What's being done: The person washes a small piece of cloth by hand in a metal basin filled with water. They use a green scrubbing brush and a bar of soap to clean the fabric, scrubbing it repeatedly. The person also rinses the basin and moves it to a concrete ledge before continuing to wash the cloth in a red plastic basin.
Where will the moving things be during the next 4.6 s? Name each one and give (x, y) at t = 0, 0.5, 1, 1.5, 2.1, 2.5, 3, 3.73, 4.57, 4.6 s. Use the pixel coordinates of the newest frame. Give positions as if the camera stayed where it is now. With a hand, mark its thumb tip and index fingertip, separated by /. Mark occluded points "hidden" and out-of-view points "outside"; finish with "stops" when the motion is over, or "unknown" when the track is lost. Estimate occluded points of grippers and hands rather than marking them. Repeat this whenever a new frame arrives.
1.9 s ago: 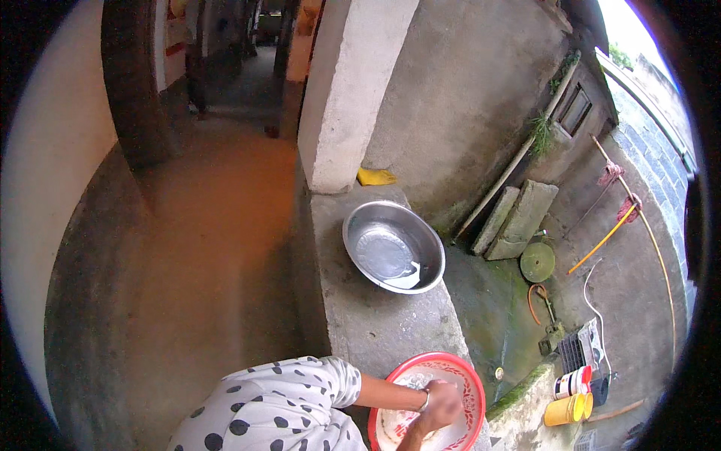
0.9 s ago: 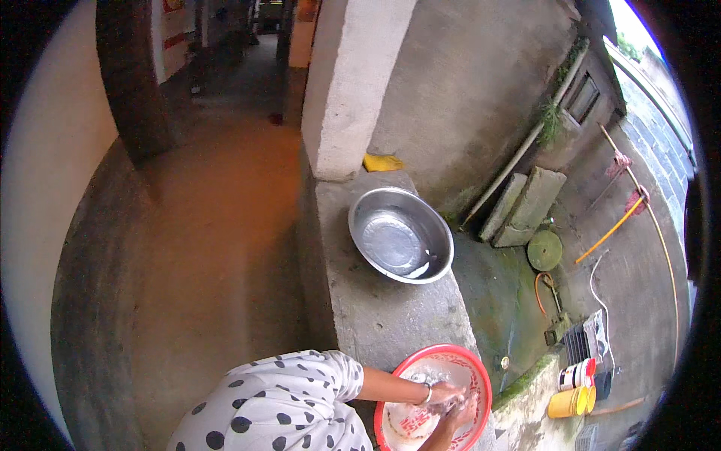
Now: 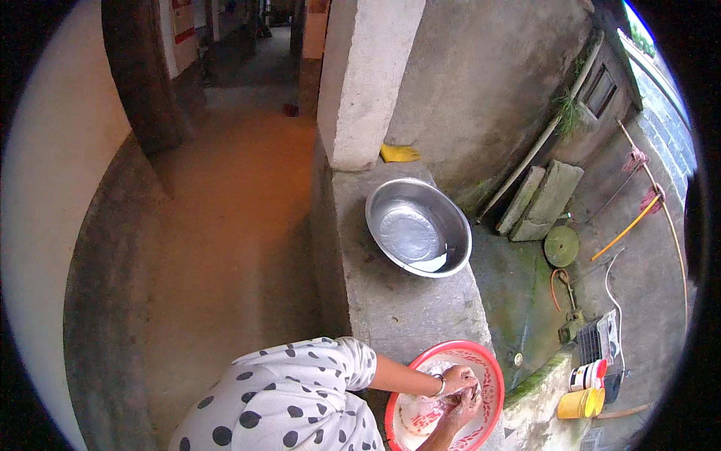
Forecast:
small beige soapy cloth: (460, 395) (465, 388) (468, 380) (444, 385) (461, 389) (447, 386) (464, 397) (464, 401) (462, 398) (461, 395)
left hand: (475, 380)/(470, 382) (478, 381)/(470, 388) (473, 368)/(471, 371) (458, 373)/(449, 383) (457, 392)/(462, 386) (460, 373)/(455, 383) (464, 390)/(457, 394) (469, 393)/(466, 396) (470, 384)/(467, 393) (473, 384)/(470, 393)
right hand: (470, 388)/(476, 383) (476, 378)/(468, 383) (471, 394)/(470, 392) (462, 378)/(456, 384) (477, 393)/(476, 393) (466, 381)/(453, 389) (487, 407)/(489, 404) (500, 408)/(485, 411) (471, 406)/(475, 404) (462, 405)/(466, 402)

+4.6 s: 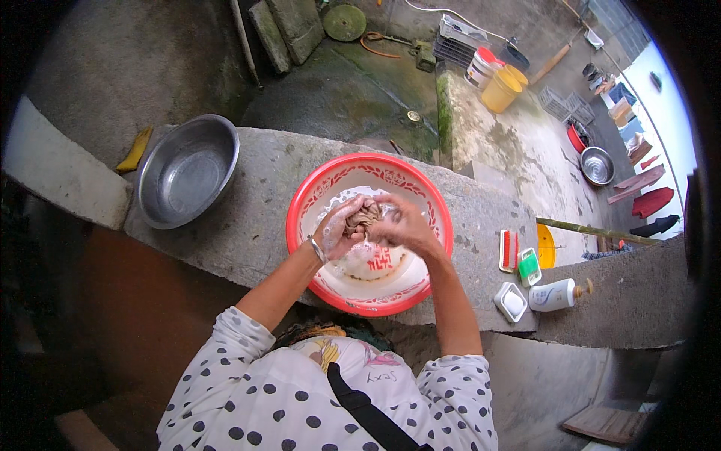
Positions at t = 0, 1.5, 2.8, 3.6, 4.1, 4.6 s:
small beige soapy cloth: (364, 218) (347, 227) hidden (343, 228) (345, 235) (370, 237)
left hand: (360, 198)/(369, 206) (348, 198)/(358, 211) (354, 192)/(366, 219) (356, 200)/(367, 210) (355, 207)/(360, 217) (373, 216)/(377, 231)
right hand: (374, 224)/(378, 215) (344, 218)/(349, 221) (353, 229)/(357, 234) (360, 209)/(365, 214) (349, 213)/(354, 221) (376, 199)/(380, 211)

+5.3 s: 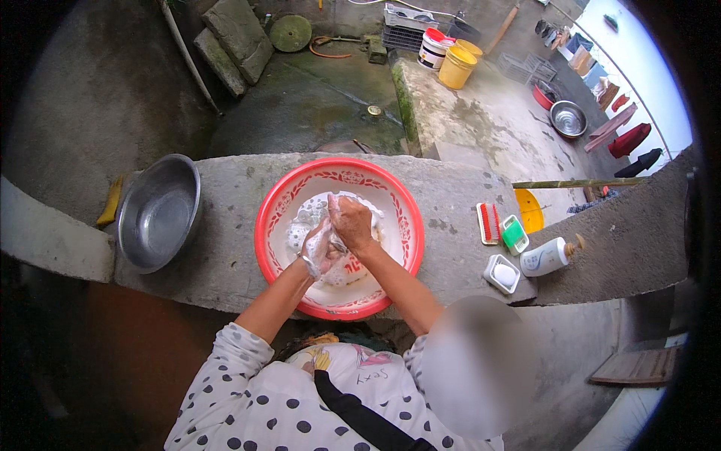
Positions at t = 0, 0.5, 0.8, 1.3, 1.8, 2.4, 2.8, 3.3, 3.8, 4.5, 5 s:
small beige soapy cloth: (335, 238) (330, 226) (341, 221) (334, 235) (317, 226) (308, 241) (327, 235) (343, 229) (316, 234) (331, 227) (312, 248)
left hand: (324, 216)/(337, 226) (334, 232)/(337, 230) (315, 232)/(329, 214) (326, 213)/(338, 220) (315, 191)/(322, 204) (316, 205)/(330, 210) (318, 215)/(327, 222) (335, 239)/(330, 240) (317, 208)/(322, 214) (334, 235)/(325, 239) (318, 215)/(332, 223)
right hand: (329, 202)/(337, 210) (321, 209)/(330, 211) (359, 216)/(358, 213) (331, 198)/(336, 207) (330, 256)/(324, 203) (310, 227)/(318, 234) (322, 208)/(326, 213) (328, 206)/(337, 216) (324, 215)/(322, 215) (330, 209)/(336, 219) (316, 227)/(323, 232)

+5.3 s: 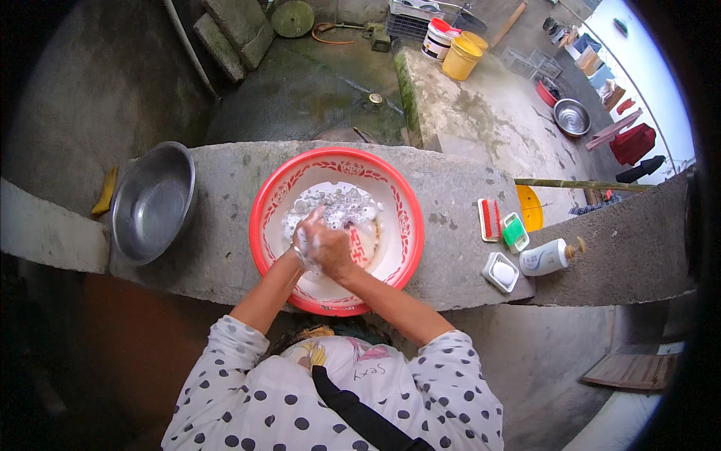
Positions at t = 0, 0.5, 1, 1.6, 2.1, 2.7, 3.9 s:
small beige soapy cloth: (311, 240) (327, 234) (326, 240) (325, 227) (333, 230) (326, 226) (332, 231)
left hand: (321, 209)/(327, 220) (325, 209)/(331, 214) (324, 203)/(332, 222) (327, 206)/(332, 216) (329, 213)/(339, 218) (320, 195)/(330, 208) (324, 207)/(332, 219)
right hand: (305, 230)/(311, 235) (332, 200)/(338, 216) (322, 207)/(325, 207) (339, 196)/(339, 209) (333, 201)/(337, 207) (328, 198)/(336, 204) (329, 196)/(336, 175)

